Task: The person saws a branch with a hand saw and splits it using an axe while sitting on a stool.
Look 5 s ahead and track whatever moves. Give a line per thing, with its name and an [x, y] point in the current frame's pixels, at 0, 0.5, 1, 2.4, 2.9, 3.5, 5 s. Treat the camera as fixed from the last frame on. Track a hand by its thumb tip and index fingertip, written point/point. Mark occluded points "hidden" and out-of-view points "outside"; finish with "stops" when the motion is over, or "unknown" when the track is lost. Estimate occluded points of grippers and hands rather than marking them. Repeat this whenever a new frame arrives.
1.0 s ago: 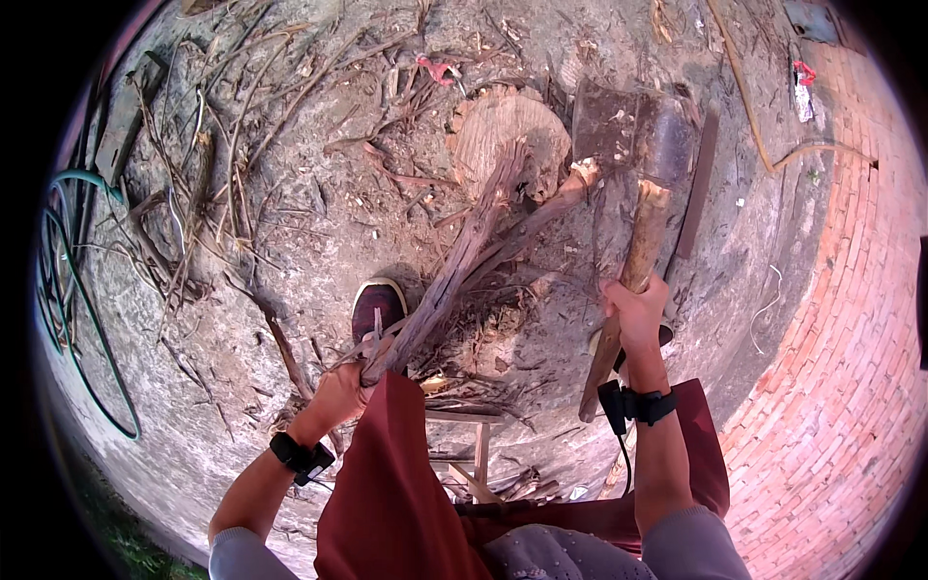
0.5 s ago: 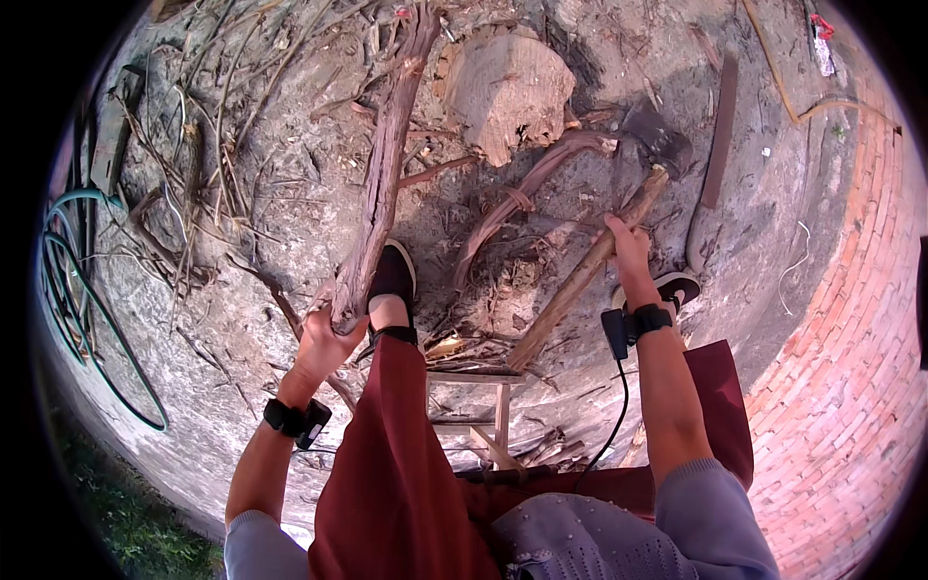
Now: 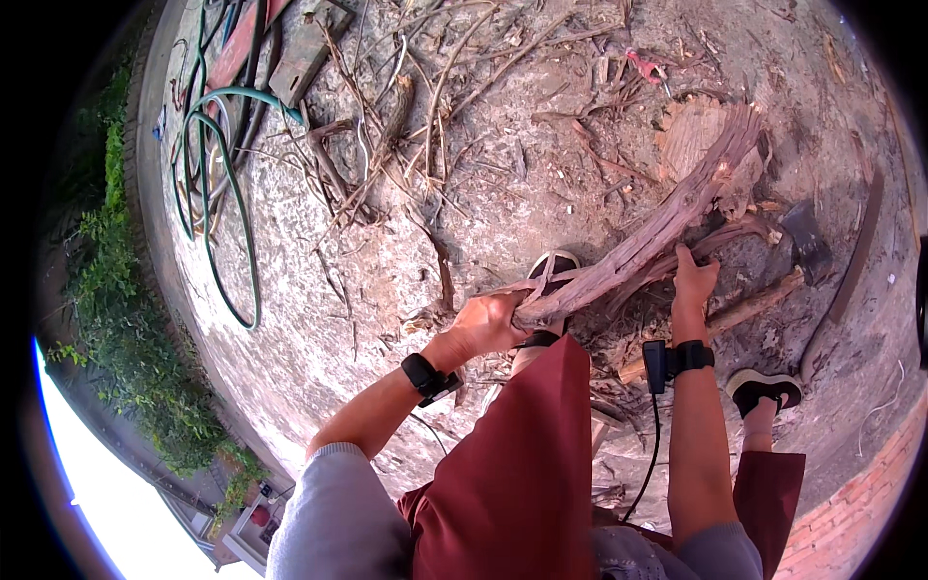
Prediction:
long thick branch: [655, 232] [663, 162] hidden hidden outside [636, 549] hidden
short curved branch: [687, 254] [759, 355] hidden hidden outside [626, 560] hidden
left hand: [529, 327]/[527, 297] [500, 343]/[491, 302] unknown
right hand: [678, 243]/[701, 254] [748, 367]/[779, 339] unknown

